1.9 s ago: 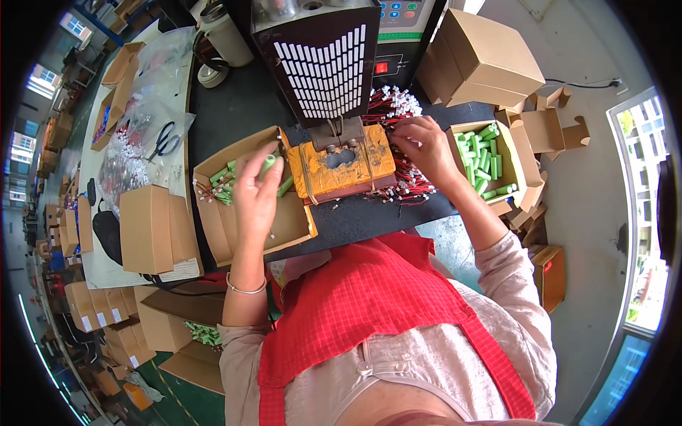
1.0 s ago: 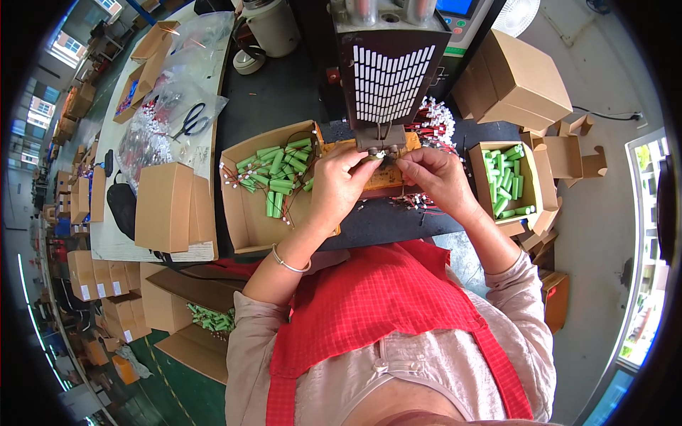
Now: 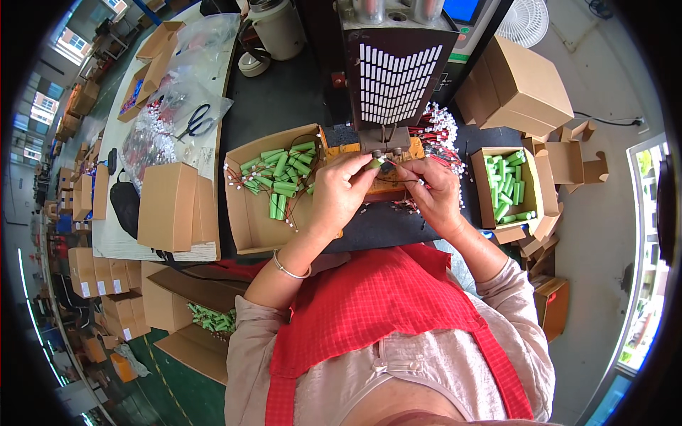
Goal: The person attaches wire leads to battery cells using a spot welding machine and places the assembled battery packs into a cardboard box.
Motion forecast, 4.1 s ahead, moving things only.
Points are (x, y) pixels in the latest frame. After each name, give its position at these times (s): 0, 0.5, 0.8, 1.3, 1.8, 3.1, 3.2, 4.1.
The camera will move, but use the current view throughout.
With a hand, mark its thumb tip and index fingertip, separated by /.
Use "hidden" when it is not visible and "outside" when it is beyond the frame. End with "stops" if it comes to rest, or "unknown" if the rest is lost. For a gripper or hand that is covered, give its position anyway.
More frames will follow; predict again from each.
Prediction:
left hand: (374, 171)/(372, 156) (361, 165)/(357, 157) (340, 188)/(338, 171) (471, 220)/(475, 199) (462, 224)/(466, 222) (465, 223)/(465, 216) stops
right hand: (404, 177)/(404, 167) (402, 176)/(402, 167) (503, 185)/(504, 172) (500, 202)/(501, 194) (498, 195)/(498, 192) (481, 192)/(488, 185) (484, 190)/(489, 185) (493, 191)/(499, 190)

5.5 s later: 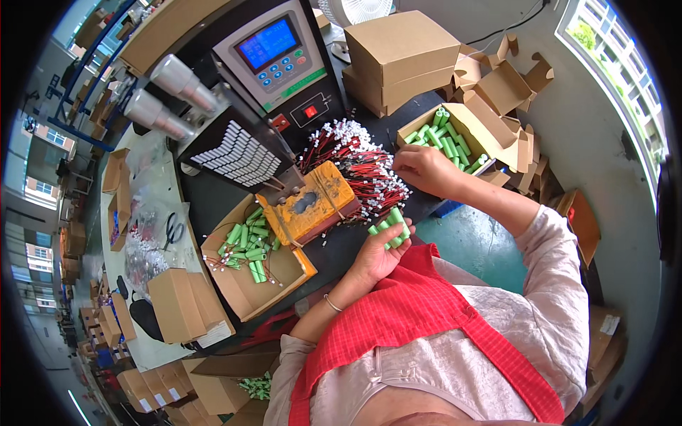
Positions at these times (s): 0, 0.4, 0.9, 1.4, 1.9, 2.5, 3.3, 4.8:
bunch of green battery cells: (390, 229) (367, 236) (330, 228) (303, 227) (297, 212) (293, 242) (291, 220) (243, 254)
red and black wire lead: hidden (379, 155) (381, 222) (336, 210) (321, 194) (321, 217) (337, 200) hidden
left hand: (398, 228)/(397, 214) (371, 232)/(373, 219) (342, 226)/(337, 209) (322, 223)/(314, 212) (307, 206)/(297, 199) (296, 228)/(303, 219) (305, 217)/(296, 206) (244, 244)/(242, 238)
right hand: (401, 174)/(398, 170) (391, 157)/(389, 153) (387, 221)/(384, 217) (340, 204)/(341, 206) (321, 192)/(328, 201) (323, 215)/(320, 211) (332, 198)/(334, 194) (376, 128)/(377, 128)

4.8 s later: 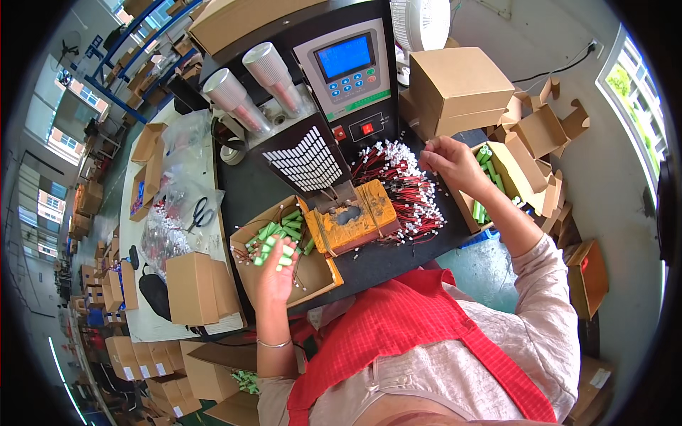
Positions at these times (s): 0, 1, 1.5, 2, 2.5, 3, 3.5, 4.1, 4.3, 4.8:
bunch of green battery cells: (275, 252) (341, 219) (342, 218) (321, 227) (337, 220) (266, 234) (281, 248) (336, 227) (340, 222) (339, 219)
red and black wire lead: (424, 155) (374, 209) (375, 210) (369, 214) (359, 206) hidden hidden hidden hidden hidden
red and black wire lead: hidden hidden hidden hidden hidden hidden (424, 171) (387, 223) (378, 219) (382, 215)
left hand: (278, 243)/(276, 237) (353, 218)/(343, 212) (354, 218)/(344, 212) (348, 229)/(342, 219) (349, 217)/(342, 208) (285, 229)/(269, 213) (286, 241)/(287, 229) (350, 225)/(343, 214) (350, 221)/(343, 211) (348, 217)/(342, 207)
right hand: (424, 156)/(424, 155) (382, 207)/(386, 207) (384, 210)/(387, 208) (376, 213)/(376, 214) (359, 205)/(365, 214) (410, 176)/(408, 171) (428, 174)/(426, 170) (400, 228)/(405, 224) (396, 225)/(398, 221) (394, 220)/(395, 214)

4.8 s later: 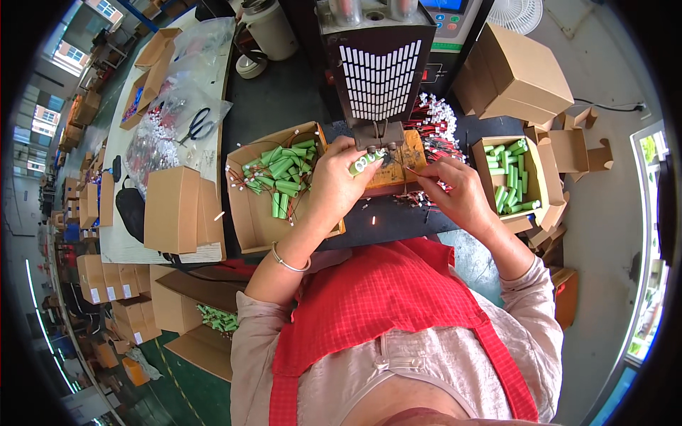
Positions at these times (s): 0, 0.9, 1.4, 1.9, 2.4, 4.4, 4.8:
bunch of green battery cells: (365, 162) (363, 160) (295, 161) (311, 177) (376, 187) (351, 161) (273, 174)
red and black wire lead: (413, 171) (393, 163) hidden hidden hidden hidden hidden
red and black wire lead: hidden hidden hidden (473, 137) (408, 205) (388, 156) hidden
left hand: (376, 162)/(371, 150) (377, 165)/(372, 152) (313, 160)/(308, 146) (334, 178)/(334, 160) (400, 192)/(398, 172) (366, 165)/(362, 155) (285, 170)/(280, 158)
right hand: (425, 181)/(427, 176) (402, 163)/(401, 169) (460, 138)/(463, 135) (469, 138)/(469, 138) (417, 199)/(403, 202) (405, 158)/(407, 147) (444, 209)/(444, 205)

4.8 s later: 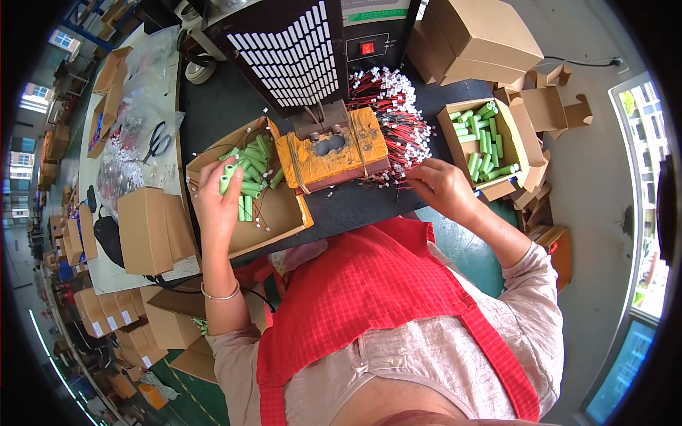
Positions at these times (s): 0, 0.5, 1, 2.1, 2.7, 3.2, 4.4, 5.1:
bunch of green battery cells: (229, 177) (276, 195) (339, 178) (319, 150) (318, 148) (280, 154) (227, 203) (302, 237)
red and black wire lead: hidden (415, 182) (373, 191) (355, 147) (347, 139) hidden hidden hidden
left hand: (240, 171)/(235, 159) (296, 200)/(294, 179) (364, 187)/(361, 166) (332, 150)/(325, 142) (330, 152)/(322, 138) (297, 149)/(289, 134) (238, 189)/(233, 179) (309, 231)/(305, 225)
right hand: (413, 184)/(413, 180) (423, 196)/(426, 193) (385, 202)/(378, 203) (362, 147)/(360, 152) (348, 135)/(350, 148) (382, 162)/(380, 157) (441, 215)/(441, 216) (444, 209)/(445, 206)

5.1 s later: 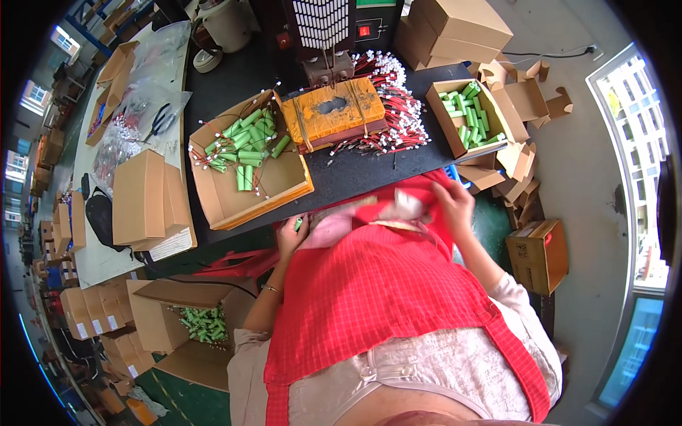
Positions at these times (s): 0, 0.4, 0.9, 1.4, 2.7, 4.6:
bunch of green battery cells: (298, 224) (307, 223) hidden hidden (346, 132) (333, 106)
red and black wire lead: hidden hidden (400, 94) (401, 70) (377, 145) (347, 108)
left hand: (305, 218)/(302, 212) (314, 223)/(312, 214) (301, 233)/(297, 219) (261, 249)/(259, 243) (360, 136)/(358, 123) (335, 113)/(331, 103)
right hand: (440, 183)/(441, 182) (449, 200)/(453, 189) (407, 100)/(403, 91) (407, 57)/(406, 62) (388, 138)/(378, 135) (354, 106)/(357, 116)

